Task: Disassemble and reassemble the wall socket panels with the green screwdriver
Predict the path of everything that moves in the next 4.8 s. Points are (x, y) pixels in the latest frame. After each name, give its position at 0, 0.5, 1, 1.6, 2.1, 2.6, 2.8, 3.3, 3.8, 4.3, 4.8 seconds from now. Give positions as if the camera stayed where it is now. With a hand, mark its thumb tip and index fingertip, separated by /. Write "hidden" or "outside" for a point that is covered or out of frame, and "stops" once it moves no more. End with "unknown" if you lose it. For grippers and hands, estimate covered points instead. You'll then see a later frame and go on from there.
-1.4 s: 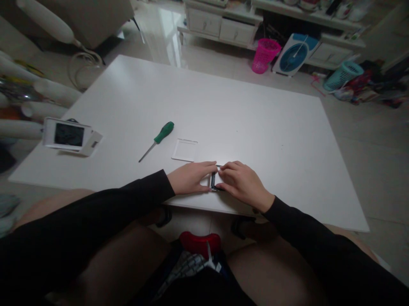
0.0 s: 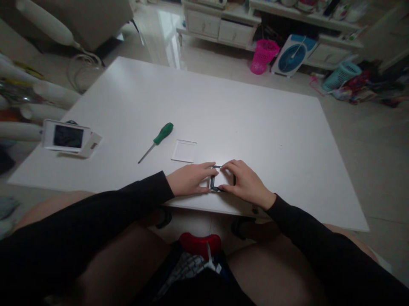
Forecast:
white square switch cover frame: (185, 151) (185, 151) (185, 151) (190, 153) (218, 178) (218, 192) (226, 182) (223, 180) (224, 179) (222, 179) (217, 180)
left hand: (209, 191)/(217, 177) (209, 191)/(217, 177) (209, 192)/(219, 177) (186, 162)/(192, 143) (205, 156)/(229, 176) (215, 168)/(226, 194) (213, 159)/(216, 178) (216, 198)/(225, 167) (215, 194)/(224, 168) (211, 194)/(220, 168) (208, 195)/(215, 171)
right hand: (219, 186)/(221, 174) (223, 188)/(220, 171) (227, 186)/(224, 171) (228, 186)/(225, 172) (233, 185)/(231, 157) (228, 206)/(217, 173) (232, 198)/(222, 170) (232, 193)/(225, 173) (232, 194)/(223, 174) (229, 194)/(225, 174) (223, 195)/(221, 174)

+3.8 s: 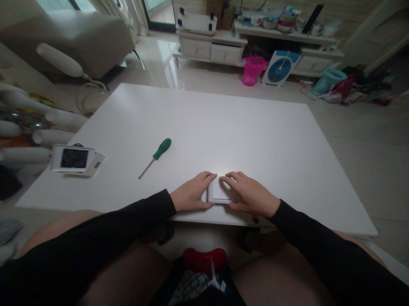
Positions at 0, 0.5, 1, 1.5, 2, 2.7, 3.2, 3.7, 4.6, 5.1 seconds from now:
wall switch unit with white base: (221, 190) (219, 190) (214, 192) (214, 191) (214, 191) (213, 191) stops
white switch rocker button: (218, 190) (215, 188) (210, 190) (210, 189) (210, 189) (210, 189) (210, 189) (210, 189) (213, 188) (213, 186)
left hand: (214, 205)/(220, 178) (210, 205)/(218, 178) (207, 206)/(213, 182) (209, 210)/(213, 179) (208, 207)/(213, 179) (204, 204)/(211, 181) (206, 205)/(212, 181) (207, 205)/(213, 180) (207, 205)/(214, 174) (201, 193)/(210, 170)
right hand: (231, 204)/(220, 184) (228, 204)/(223, 185) (222, 206)/(218, 185) (221, 207)/(219, 184) (221, 207)/(218, 183) (223, 205)/(215, 181) (222, 205)/(215, 180) (221, 205)/(215, 175) (224, 206)/(217, 177) (219, 200)/(216, 179)

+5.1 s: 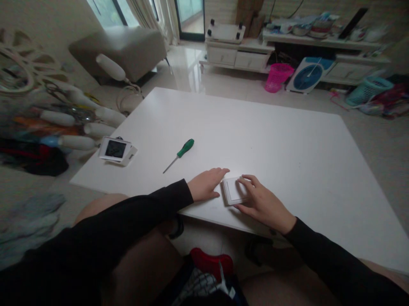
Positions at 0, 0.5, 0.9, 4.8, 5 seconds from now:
wall switch unit with white base: (235, 191) (228, 192) (241, 182) (347, 174) (347, 174)
white switch rocker button: (232, 190) (229, 189) (242, 179) (349, 171) (349, 171)
white square switch cover frame: (235, 190) (229, 191) (242, 181) (353, 172) (353, 172)
white square socket cover frame: (114, 150) (114, 150) (114, 150) (117, 145) (118, 141)
black and white socket module: (115, 150) (115, 150) (115, 150) (116, 145) (117, 142)
left hand: (218, 194)/(229, 173) (215, 181)/(225, 167) (216, 174)/(224, 162) (127, 155)/(104, 136) (130, 151)/(108, 129)
right hand: (237, 204)/(236, 183) (224, 203)/(228, 178) (241, 191)/(250, 172) unknown

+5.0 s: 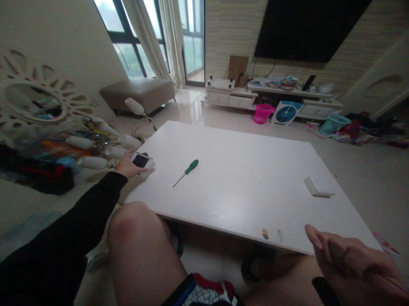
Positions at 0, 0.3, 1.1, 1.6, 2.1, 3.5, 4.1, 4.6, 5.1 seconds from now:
white square socket cover frame: (141, 161) (196, 165) (228, 192) (247, 178) (248, 185) (247, 187) (247, 187) hidden hidden
black and white socket module: (141, 161) (196, 165) (229, 188) (229, 188) (228, 187) (249, 189) stops
cream plastic socket back box: (146, 167) (200, 171) (226, 196) (226, 196) (226, 196) (228, 193) (229, 187) (235, 190) (218, 177)
left hand: (149, 168)/(135, 151) (198, 177)/(197, 151) (221, 194)/(221, 183) (218, 181)/(221, 178) (223, 180)/(223, 181) (222, 202)/(227, 183) (221, 196)/(232, 179) (228, 199)/(238, 180) (218, 186)/(215, 168)

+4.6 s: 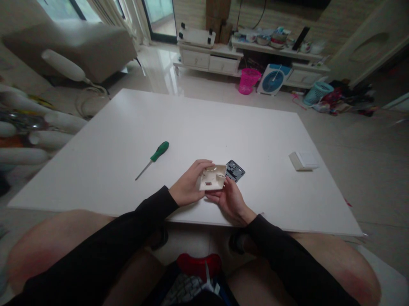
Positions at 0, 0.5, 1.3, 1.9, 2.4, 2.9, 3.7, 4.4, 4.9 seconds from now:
cream plastic socket back box: (213, 178) (194, 162) (189, 164) (189, 164) (193, 163) (203, 178) (205, 181) (206, 187) (206, 190)
small metal screw: hidden (192, 215) (175, 202) hidden hidden hidden hidden hidden (184, 168)
small metal screw: hidden (213, 183) (217, 179) (221, 180) (219, 177) (230, 175) (246, 171) hidden hidden
left hand: (205, 190)/(215, 167) (194, 173)/(188, 151) (176, 198)/(177, 194) (182, 199)/(184, 198) (183, 161)/(184, 161) (198, 174)/(200, 175) (184, 168)/(186, 169) (195, 196)/(202, 184) (196, 200)/(194, 196)
right hand: (222, 175)/(212, 175) (212, 187)/(214, 184) (166, 253)/(163, 256) (226, 184)/(224, 184) (222, 186)/(220, 189) (223, 189)/(221, 192) (252, 171)/(247, 172) (233, 174)/(234, 170) (237, 167)/(238, 161)

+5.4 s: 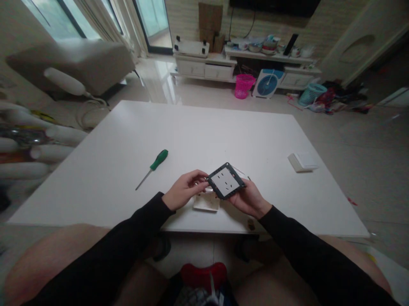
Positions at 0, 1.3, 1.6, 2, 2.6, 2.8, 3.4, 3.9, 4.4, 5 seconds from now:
black and white socket module: (226, 181) (218, 194) (218, 194) (215, 199) (212, 195) (212, 193) (215, 189) (208, 196) stops
cream plastic socket back box: (207, 201) (207, 201) (207, 201) (207, 201) (207, 201) (207, 201) (200, 196) (204, 199) (206, 199) (207, 199)
left hand: (210, 184)/(210, 180) (215, 192)/(208, 192) (215, 192)/(208, 192) (214, 187)/(207, 192) (210, 182)/(204, 189) (210, 181)/(204, 187) (204, 203)/(205, 174) (199, 210)/(207, 184) (200, 211)/(205, 188) (199, 211)/(205, 189)
right hand: (229, 173)/(217, 179) (219, 190)/(218, 187) (219, 190)/(218, 188) (218, 196)/(216, 184) (217, 208)/(212, 180) (218, 206)/(213, 181) (218, 201)/(219, 182) (210, 212)/(209, 191) stops

